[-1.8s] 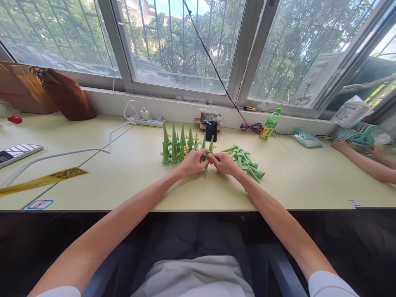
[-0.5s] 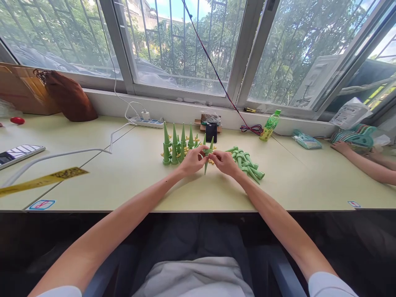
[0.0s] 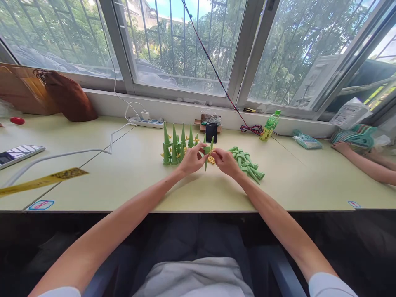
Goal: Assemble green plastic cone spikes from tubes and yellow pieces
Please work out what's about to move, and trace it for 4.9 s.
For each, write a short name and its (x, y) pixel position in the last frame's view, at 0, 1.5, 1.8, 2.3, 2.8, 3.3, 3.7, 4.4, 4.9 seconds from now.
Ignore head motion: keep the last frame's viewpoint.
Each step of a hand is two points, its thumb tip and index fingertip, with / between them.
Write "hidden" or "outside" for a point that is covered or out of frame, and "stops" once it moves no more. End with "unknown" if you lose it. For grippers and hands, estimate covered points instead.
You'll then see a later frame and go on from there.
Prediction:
green plastic cone spike: (207, 156) (214, 157) (215, 158) (214, 155) (211, 159) (213, 153) (213, 156) stops
left hand: (210, 156)/(209, 149) (211, 157)/(216, 148) (213, 159)/(215, 150) (216, 161)/(208, 163) (214, 153)/(208, 164) (209, 153)/(211, 154) (214, 160)/(212, 156) (216, 160)/(210, 159) (212, 154)/(210, 149)
right hand: (212, 153)/(214, 160) (218, 151)/(225, 156) (217, 153)/(225, 157) (214, 157)/(222, 161) (213, 154)/(219, 162) (217, 151)/(223, 156) (214, 154)/(223, 158) (212, 154)/(219, 161) (215, 152)/(221, 158)

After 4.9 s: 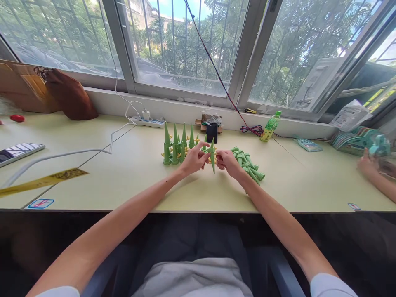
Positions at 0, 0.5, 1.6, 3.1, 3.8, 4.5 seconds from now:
left hand: (213, 154)/(211, 149) (212, 160)/(214, 151) (217, 159)/(207, 167) (209, 159)/(213, 155) (211, 160)/(212, 159) (214, 161)/(208, 163)

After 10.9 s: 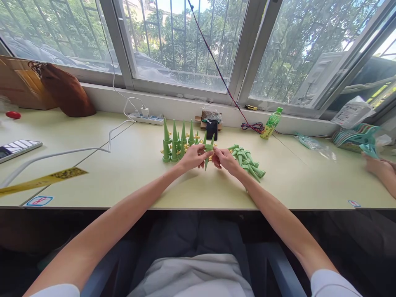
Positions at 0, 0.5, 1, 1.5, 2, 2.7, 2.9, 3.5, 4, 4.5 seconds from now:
green plastic cone spike: (207, 155) (206, 157) (206, 158) (206, 158) (205, 158) (204, 160) (203, 160) (203, 160) (205, 162) (207, 164)
left hand: (216, 153)/(207, 156) (214, 150)/(210, 147) (214, 151)/(212, 149) (212, 148)/(211, 154) (212, 149)/(210, 154) (211, 152)/(209, 155) (212, 151)/(209, 153) (210, 150)/(208, 152) (210, 152)/(210, 155) (211, 154)/(212, 157)
right hand: (214, 145)/(215, 160) (213, 147)/(214, 162) (211, 150)/(213, 163) (210, 150)/(214, 164) (208, 152)/(213, 164) stops

